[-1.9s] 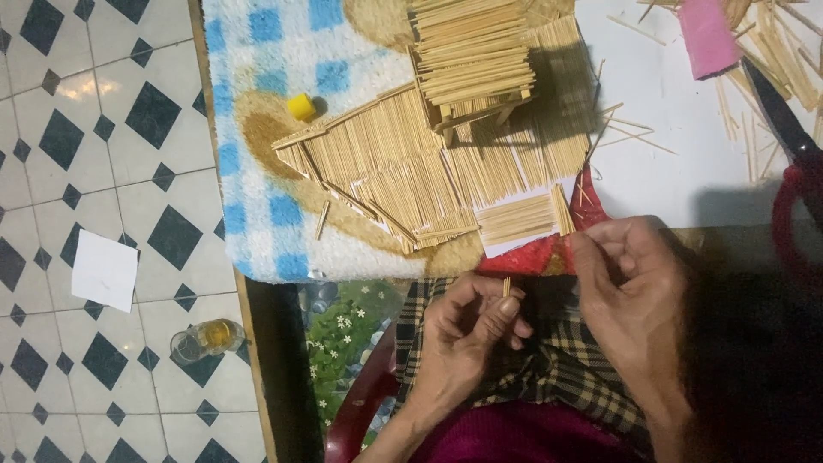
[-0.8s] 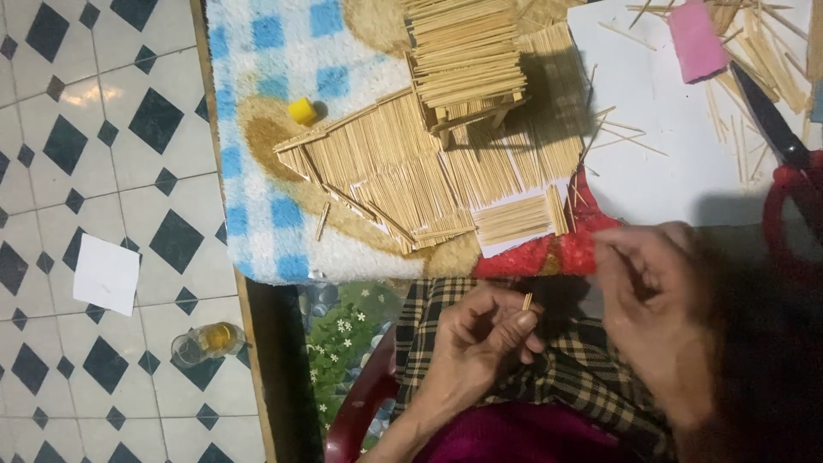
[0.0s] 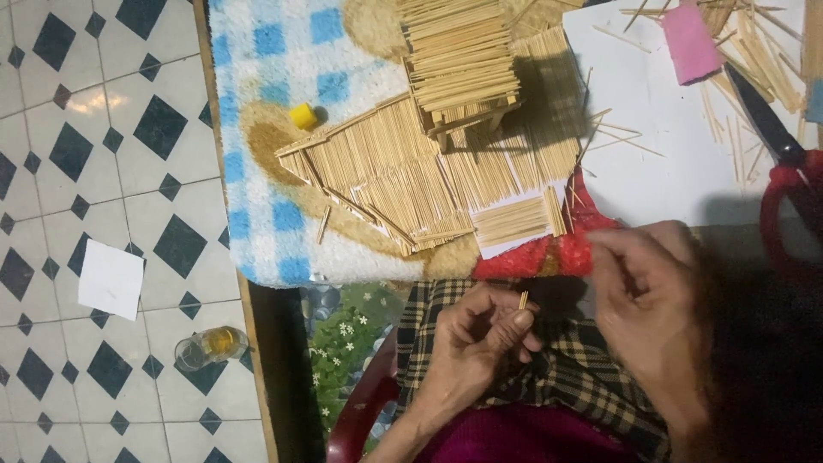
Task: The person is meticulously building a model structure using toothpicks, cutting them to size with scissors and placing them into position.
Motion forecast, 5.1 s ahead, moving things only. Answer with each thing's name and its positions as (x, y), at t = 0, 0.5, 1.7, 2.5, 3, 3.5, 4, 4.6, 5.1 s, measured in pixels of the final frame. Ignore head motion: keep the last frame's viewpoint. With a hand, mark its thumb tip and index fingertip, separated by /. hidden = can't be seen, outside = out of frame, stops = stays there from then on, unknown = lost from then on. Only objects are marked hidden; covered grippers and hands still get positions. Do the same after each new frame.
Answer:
small bunch of cut toothpicks: (523, 301) (521, 299) (522, 301) (526, 306) (523, 307) (506, 307) (504, 308) (492, 299) (494, 297)
left hand: (528, 316)/(530, 315) (527, 314)/(531, 315) (530, 315)/(531, 316) (534, 324)/(535, 324) (528, 320)/(528, 322) (516, 332)/(512, 323) (507, 319)/(506, 321) (503, 310)/(503, 309) (503, 306)/(501, 305)
right hand: (599, 257)/(584, 243) (604, 254)/(593, 224) (588, 228)/(584, 226) (595, 233)/(596, 227) (607, 238)/(606, 251) (541, 327)/(540, 328) (536, 330)/(532, 333) (573, 252)/(579, 251) (572, 243)/(577, 246)

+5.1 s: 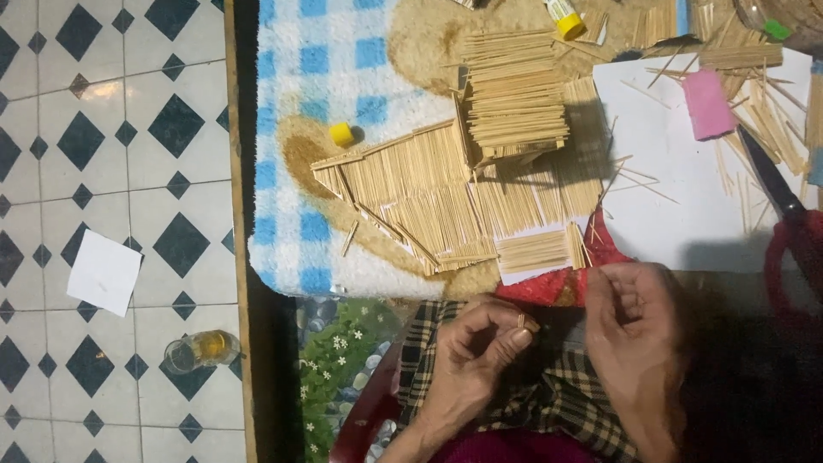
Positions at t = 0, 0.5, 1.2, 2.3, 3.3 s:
small bunch of cut toothpicks: (521, 322) (521, 321) (521, 322) (551, 338) (563, 340)
left hand: (530, 331)/(528, 331) (531, 331)/(530, 333) (531, 331)/(530, 332) (559, 347)/(560, 347) (569, 350)/(571, 348)
right hand: (594, 276)/(598, 280) (588, 273)/(590, 279) (588, 275)/(593, 281) (609, 299)/(606, 284) (605, 296)/(604, 274)

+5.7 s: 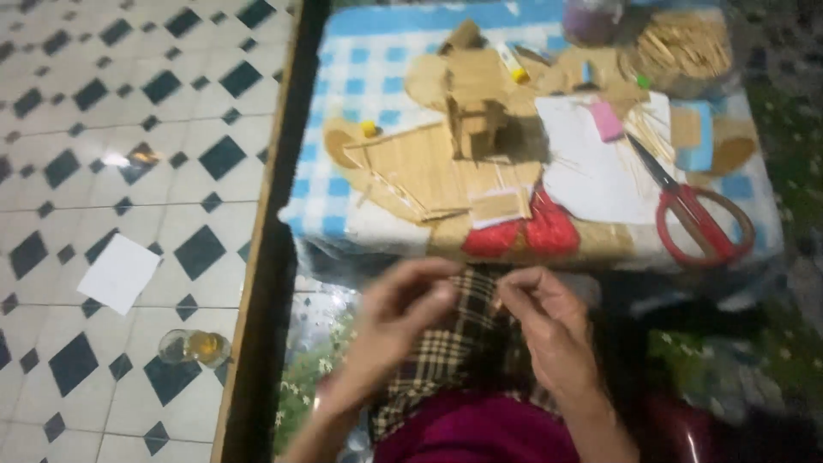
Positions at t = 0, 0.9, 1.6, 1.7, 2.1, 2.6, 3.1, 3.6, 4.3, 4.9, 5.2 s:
small bunch of cut toothpicks: (498, 302) (471, 305) (477, 308) (477, 309) (476, 309) (477, 308) (477, 308) (484, 305) (543, 272) (536, 270) (533, 267)
left hand: (440, 306)/(444, 291) (455, 310)/(463, 318) (464, 313)/(471, 306) (464, 315)/(471, 308) (448, 325)/(465, 311) (453, 318)/(463, 311) (450, 320)/(462, 315) (471, 310)/(473, 309) (535, 273)/(534, 280) (532, 273)/(530, 277) (527, 269)/(526, 273)
right hand: (502, 285)/(503, 292) (484, 304)/(486, 311) (489, 308)/(488, 313) (489, 309)/(488, 313) (492, 309)/(489, 313) (494, 308)/(490, 311) (493, 305)/(488, 308) (554, 240)/(543, 232) (570, 218)/(549, 214) (565, 204)/(541, 196) (565, 210)/(540, 196)

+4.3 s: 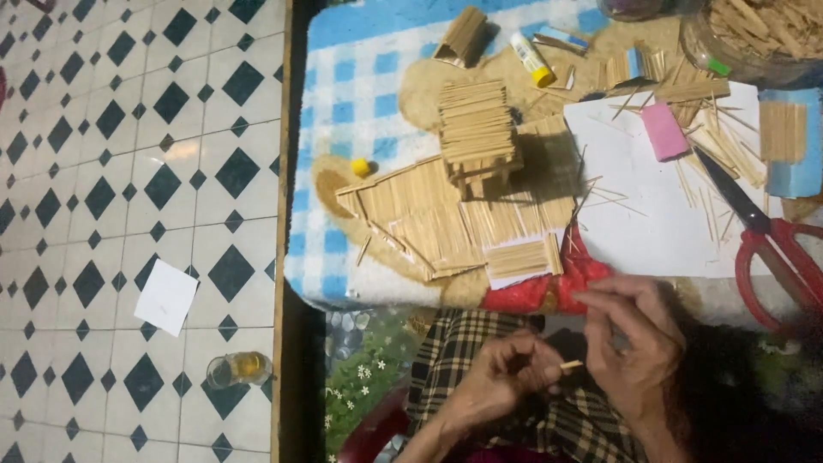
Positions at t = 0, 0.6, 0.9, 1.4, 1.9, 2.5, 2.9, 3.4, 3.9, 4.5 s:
small bunch of cut toothpicks: (571, 365) (564, 355) (560, 351) (559, 351) (556, 346) (535, 324) (520, 324) (516, 317) (524, 312) (524, 312)
left hand: (561, 368)/(560, 373) (558, 360)/(557, 362) (552, 356)/(550, 358) (550, 355)/(549, 358) (547, 350)/(545, 354) (518, 324)/(522, 326) (486, 324)/(506, 310) (427, 295)/(440, 262) (383, 270)/(362, 232) (376, 266)/(370, 231)
right hand: (604, 303)/(575, 298) (597, 283)/(564, 273) (598, 288)/(564, 271) (597, 284)/(562, 270) (598, 284)/(568, 273) (544, 322)/(540, 325) (527, 325)/(520, 324) (532, 319)/(526, 320) (541, 319)/(537, 316) (542, 322)/(537, 317)

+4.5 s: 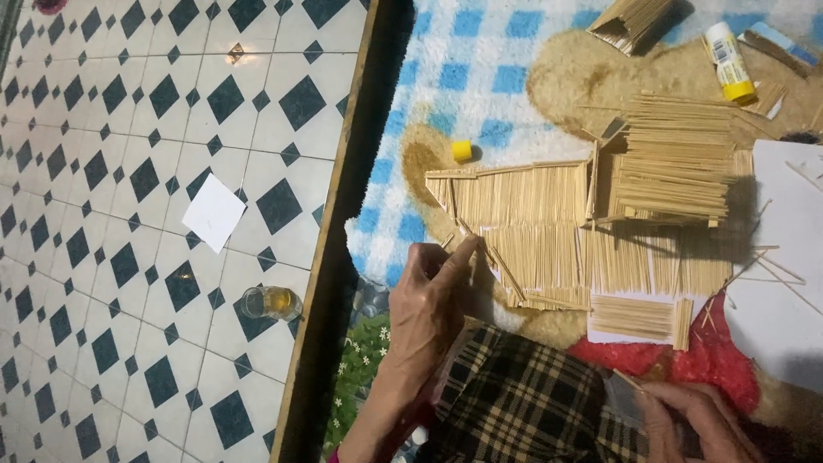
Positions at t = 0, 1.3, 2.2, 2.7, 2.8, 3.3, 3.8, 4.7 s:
left hand: (461, 274)/(470, 239) (493, 292)/(482, 260) (487, 283)/(502, 255) (483, 307)/(500, 278) (499, 333)/(513, 300) (508, 370)/(514, 323) (567, 411)/(609, 372) (723, 461)/(720, 442)
right hand: (648, 399)/(643, 391) (646, 396)/(642, 388) (646, 391)/(644, 390) (652, 392)/(643, 391) (653, 392)/(645, 393) outside outside outside

